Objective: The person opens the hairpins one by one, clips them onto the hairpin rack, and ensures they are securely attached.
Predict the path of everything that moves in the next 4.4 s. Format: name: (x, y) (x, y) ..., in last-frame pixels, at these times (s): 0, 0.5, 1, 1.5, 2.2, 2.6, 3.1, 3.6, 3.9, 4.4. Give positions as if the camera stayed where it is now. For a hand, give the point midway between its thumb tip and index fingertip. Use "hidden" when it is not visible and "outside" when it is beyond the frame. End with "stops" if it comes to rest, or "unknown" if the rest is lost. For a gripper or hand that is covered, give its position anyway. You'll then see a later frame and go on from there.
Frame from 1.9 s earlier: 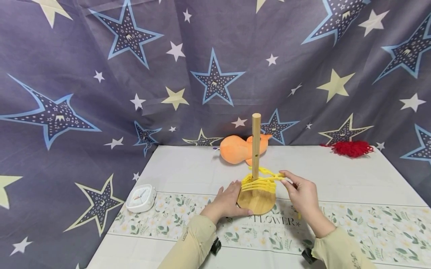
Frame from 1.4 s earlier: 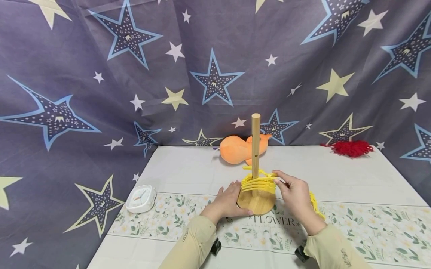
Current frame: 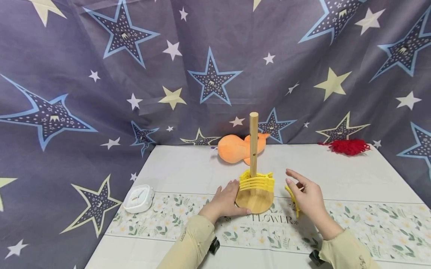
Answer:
right hand: (281, 174) (299, 183) (305, 197) (306, 208) (306, 215) (308, 215) (307, 215) (307, 214) (308, 215) (310, 212)

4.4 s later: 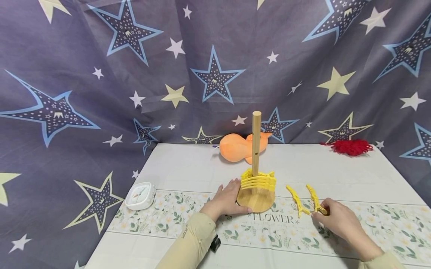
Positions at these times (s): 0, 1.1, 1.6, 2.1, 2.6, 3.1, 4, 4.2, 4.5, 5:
yellow hairpin: (315, 198) (313, 183) (306, 177) (298, 177) (288, 174) (275, 171) (262, 172) (261, 172) stops
right hand: (312, 212) (317, 194) (310, 187) (305, 182) (296, 179) (283, 173) (270, 171) (269, 171) stops

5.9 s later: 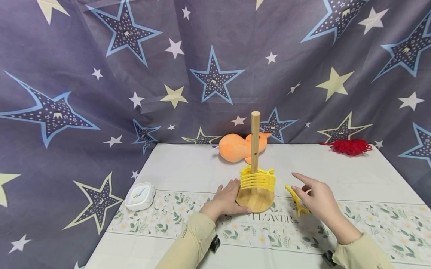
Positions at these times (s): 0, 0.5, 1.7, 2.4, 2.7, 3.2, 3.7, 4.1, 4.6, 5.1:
yellow hairpin: (295, 199) (295, 199) (295, 198) (294, 197) (294, 197) (297, 192) (299, 182) (300, 178) (302, 170) (292, 170)
right hand: (286, 180) (294, 199) (295, 215) (297, 212) (299, 210) (303, 196) (306, 183) (309, 177) (312, 173) (303, 173)

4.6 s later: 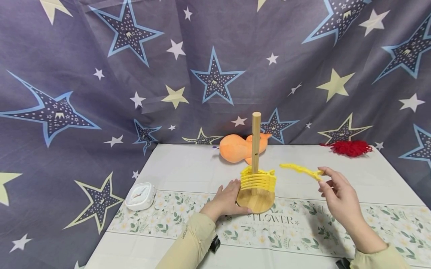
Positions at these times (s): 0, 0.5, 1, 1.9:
yellow hairpin: (302, 170) (293, 171) (285, 170) hidden
right hand: (313, 174) (303, 174) (295, 171) unknown

